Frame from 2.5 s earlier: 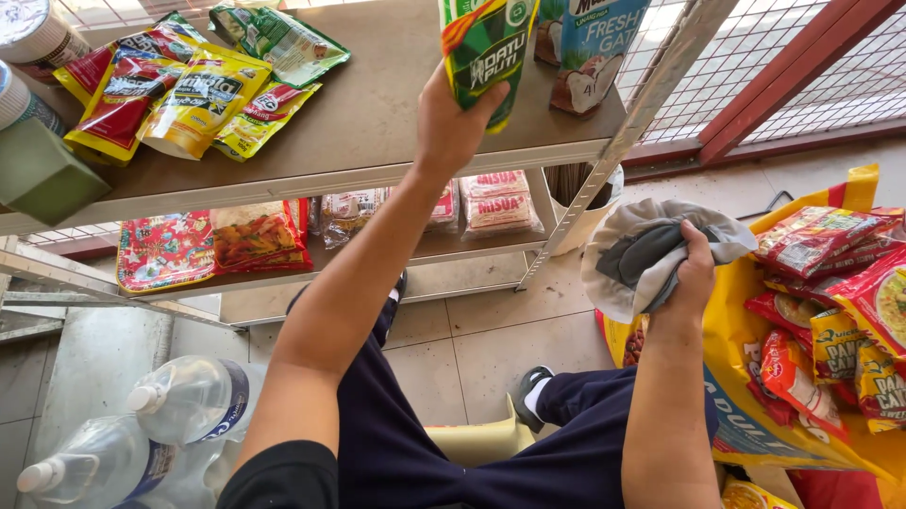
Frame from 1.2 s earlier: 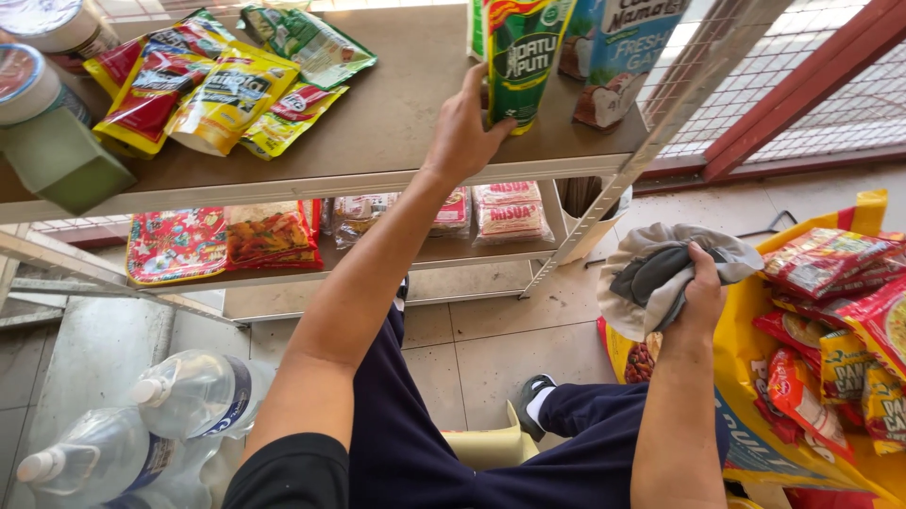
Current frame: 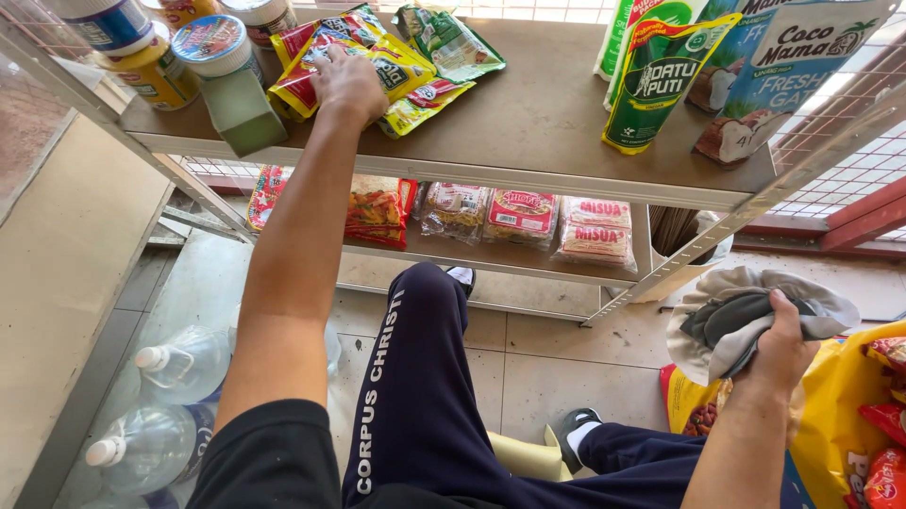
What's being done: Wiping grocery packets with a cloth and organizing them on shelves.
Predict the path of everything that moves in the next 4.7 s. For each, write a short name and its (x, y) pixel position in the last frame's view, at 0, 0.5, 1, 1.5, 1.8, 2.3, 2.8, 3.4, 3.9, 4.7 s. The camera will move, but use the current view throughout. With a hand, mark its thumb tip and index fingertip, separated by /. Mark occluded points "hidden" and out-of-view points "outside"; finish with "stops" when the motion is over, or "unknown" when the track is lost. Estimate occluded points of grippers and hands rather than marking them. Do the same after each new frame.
yellow Minola oil pouch: (382, 65) (409, 33) (607, 217) (709, 327) (684, 301) (650, 285) (679, 238) (665, 223) (590, 273) (598, 281)
gray and white wiping cloth: (747, 320) (751, 322) (720, 312) (784, 334) (751, 307) (748, 305) (638, 285) (616, 261) (614, 259) (623, 264)
left hand: (372, 102)/(356, 86) (382, 56)/(370, 46) (606, 244)/(612, 212) (687, 338)/(681, 319) (661, 317)/(657, 282) (609, 286)/(624, 263) (570, 251)/(627, 257) (562, 242)/(617, 247) (553, 239)/(604, 246) (567, 243)/(617, 251)
right hand: (784, 298)/(790, 299) (788, 302)/(779, 301) (752, 291)/(747, 282) (807, 314)/(800, 314) (765, 307)/(764, 296) (803, 305)/(794, 295) (599, 320)/(621, 277) (584, 298)/(616, 242) (575, 285)/(641, 235) (596, 294)/(644, 237)

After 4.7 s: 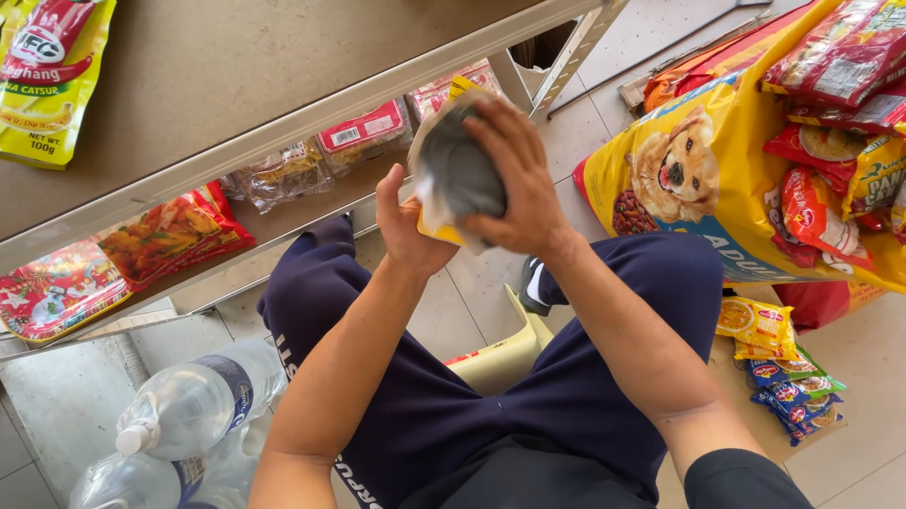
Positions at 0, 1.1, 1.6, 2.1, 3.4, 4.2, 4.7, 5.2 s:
yellow Minola oil pouch: (442, 212) (464, 204) (467, 197) (469, 192) (488, 119) (484, 132) (475, 123) (483, 128)
gray and white wiping cloth: (462, 170) (490, 151) (496, 148) (497, 141) (450, 210) (447, 235) (452, 229) (448, 242)
left hand: (394, 170)/(455, 146) (394, 182)/(462, 160) (396, 178)/(464, 152) (398, 181)/(461, 148) (400, 179)/(470, 160) (391, 168)/(466, 149) (359, 174)/(443, 135) (380, 168)/(469, 149)
right hand: (452, 222)/(468, 121) (467, 196)/(506, 112) (476, 188)/(512, 102) (475, 185)/(500, 100) (452, 265)/(441, 162) (448, 283)/(431, 187) (459, 291)/(443, 180) (459, 283)/(432, 206)

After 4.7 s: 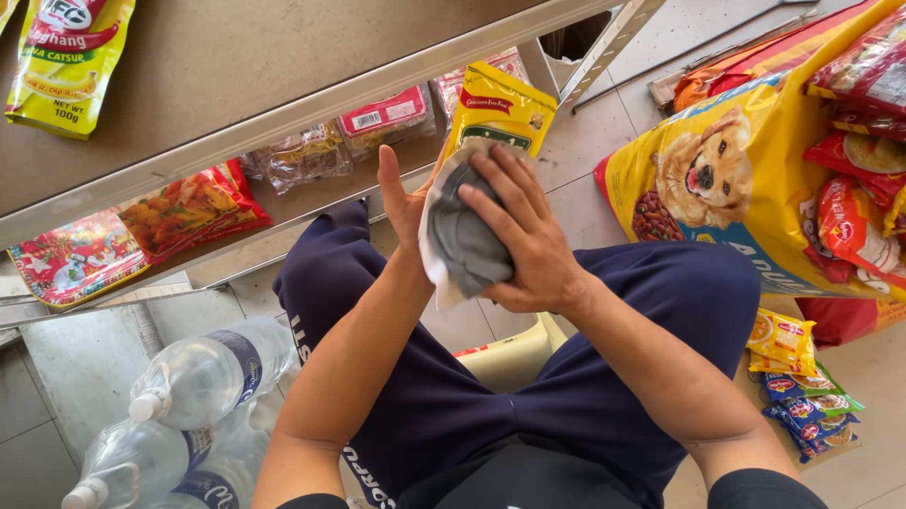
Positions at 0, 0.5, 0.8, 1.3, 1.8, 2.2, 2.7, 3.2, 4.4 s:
yellow Minola oil pouch: (498, 120) (507, 126) (479, 217) (481, 231) (477, 229) (474, 234) (473, 176) (524, 139) (526, 118)
gray and white wiping cloth: (470, 226) (464, 239) (502, 151) (497, 170) (496, 166) (482, 168) (508, 162) (551, 161) (496, 211)
left hand: (378, 165)/(465, 131) (400, 160)/(491, 146) (421, 164)/(494, 148) (425, 167)/(498, 160) (412, 169)/(490, 154) (417, 169)/(496, 159) (397, 168)/(478, 134) (527, 210)/(526, 139) (456, 153)/(514, 157)
right hand: (473, 289)/(463, 175) (472, 281)/(450, 202) (496, 203)/(507, 116) (492, 221)/(499, 133) (481, 213)/(499, 122) (466, 217)/(490, 125) (490, 202)/(514, 121) (526, 178)/(513, 154) (484, 245)/(492, 160)

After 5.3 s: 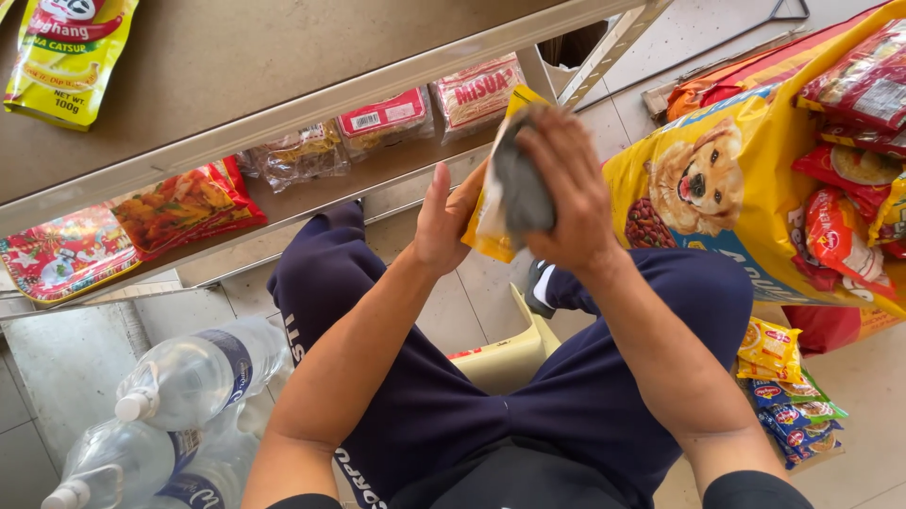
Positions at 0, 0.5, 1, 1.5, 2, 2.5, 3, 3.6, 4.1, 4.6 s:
yellow Minola oil pouch: (495, 191) (527, 118) (526, 121) (519, 126) (531, 121) (489, 213) (523, 140) (516, 133) (517, 128) (548, 132)
gray and white wiping cloth: (521, 181) (499, 201) (495, 207) (473, 236) (493, 210) (514, 174) (483, 247) (493, 239) (475, 238) (486, 222)
left hand: (431, 172)/(505, 155) (425, 166)/(497, 148) (428, 170)/(496, 149) (424, 165)/(497, 148) (425, 171)/(501, 159) (436, 170)/(507, 155) (423, 156)/(498, 146) (412, 155)/(493, 136) (432, 160)/(492, 140) (450, 172)/(505, 164)
right hand: (511, 225)/(514, 137) (490, 233)/(492, 151) (482, 232)/(486, 164) (472, 260)/(461, 178) (493, 258)/(485, 164) (498, 223)/(509, 129) (492, 282)/(468, 201) (497, 275)/(490, 179) (474, 261)/(473, 183) (485, 258)/(476, 168)

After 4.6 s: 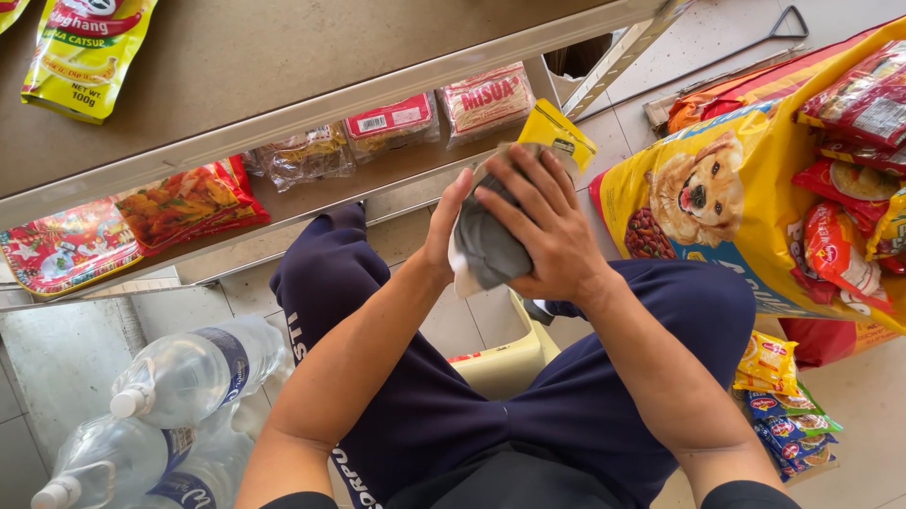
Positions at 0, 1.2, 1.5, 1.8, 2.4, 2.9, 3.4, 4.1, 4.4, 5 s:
yellow Minola oil pouch: (555, 141) (546, 129) (550, 136) (544, 148) (560, 146) (547, 136) (511, 181) (498, 204) (483, 188) (465, 168)
gray and white wiping cloth: (493, 229) (519, 206) (513, 220) (493, 245) (521, 224) (511, 220) (522, 188) (536, 208) (513, 221) (499, 209)
left hand: (456, 178)/(511, 172) (452, 181)/(515, 175) (451, 178)/(515, 174) (445, 168)/(519, 156) (456, 183)/(523, 177) (442, 174)/(515, 158) (456, 179)/(514, 160) (480, 174)/(505, 182) (481, 182)/(491, 179) (477, 182)/(489, 177)
right hand: (490, 264)/(484, 175) (507, 241)/(512, 164) (514, 261)/(500, 178) (488, 256)/(487, 200) (505, 231)/(508, 182) (500, 246)/(501, 175) (512, 230)/(525, 138) (530, 222)/(527, 163) (514, 237)/(500, 176) (495, 232)/(493, 177)

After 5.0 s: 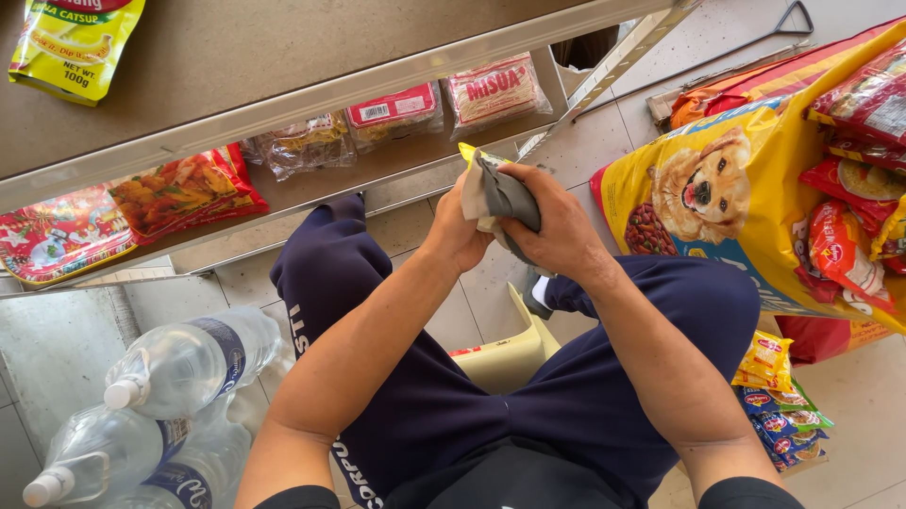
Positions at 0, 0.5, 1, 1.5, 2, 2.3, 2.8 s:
yellow Minola oil pouch: (470, 158) (469, 156) (476, 162) (472, 155) (480, 154) (484, 153) (531, 151)
gray and white wiping cloth: (504, 201) (501, 195) (520, 206) (498, 198) (505, 199) (511, 196) (561, 186)
left hand: (482, 173)/(494, 168) (483, 174)/(497, 171) (480, 171)/(497, 169) (476, 170)/(494, 171) (481, 169)/(495, 169) (481, 168)/(493, 168) (540, 213)/(523, 125)
right hand: (499, 224)/(499, 168) (489, 221)/(499, 166) (528, 230)/(506, 171) (497, 223)/(493, 169) (509, 231)/(504, 171) (514, 228)/(508, 170) (558, 169)/(550, 165)

